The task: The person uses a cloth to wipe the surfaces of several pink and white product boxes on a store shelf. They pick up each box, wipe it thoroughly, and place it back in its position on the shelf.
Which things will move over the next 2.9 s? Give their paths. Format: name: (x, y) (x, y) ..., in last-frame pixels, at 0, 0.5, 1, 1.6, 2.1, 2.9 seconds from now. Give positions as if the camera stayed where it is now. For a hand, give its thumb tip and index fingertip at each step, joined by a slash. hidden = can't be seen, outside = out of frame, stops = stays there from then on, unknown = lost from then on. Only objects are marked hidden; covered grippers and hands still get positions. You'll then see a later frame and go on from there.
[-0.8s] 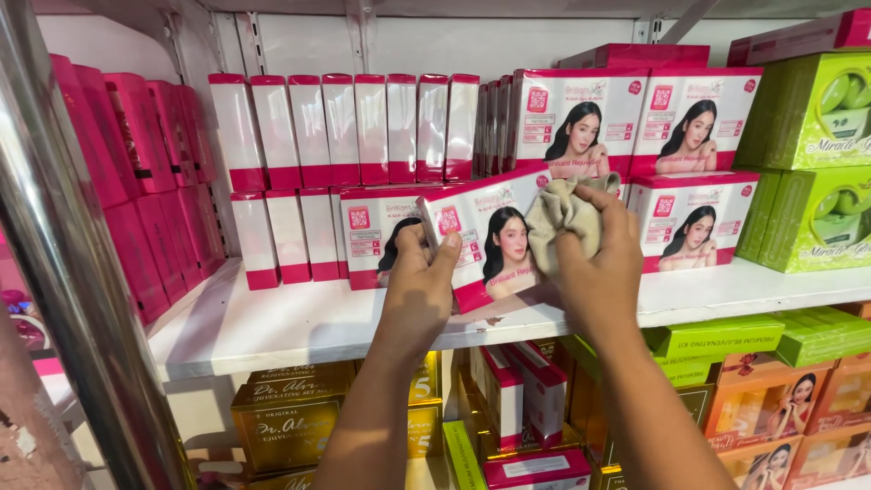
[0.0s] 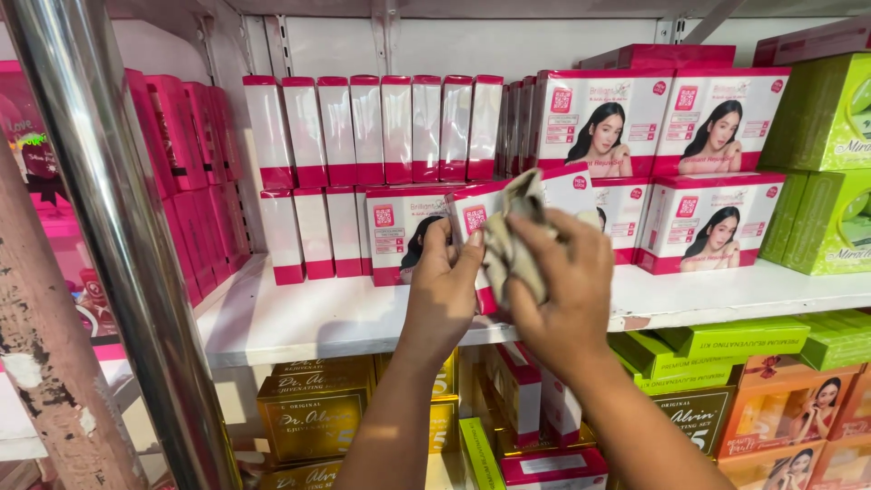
pink and white product box: (524, 234) (507, 205) (615, 172) (580, 200) (513, 226) (522, 230)
beige cloth: (517, 242) (510, 266) (608, 262) (646, 263) (629, 216) (492, 220)
left hand: (476, 237)/(475, 228) (461, 228)/(456, 227) (520, 259)/(558, 232) (477, 207)/(476, 180) (462, 206)/(466, 219) (463, 216)/(472, 214)
right hand: (519, 277)/(521, 221) (511, 305)/(515, 251) (530, 267)/(633, 201) (648, 230)/(609, 193) (574, 234)/(620, 209) (492, 271)/(485, 208)

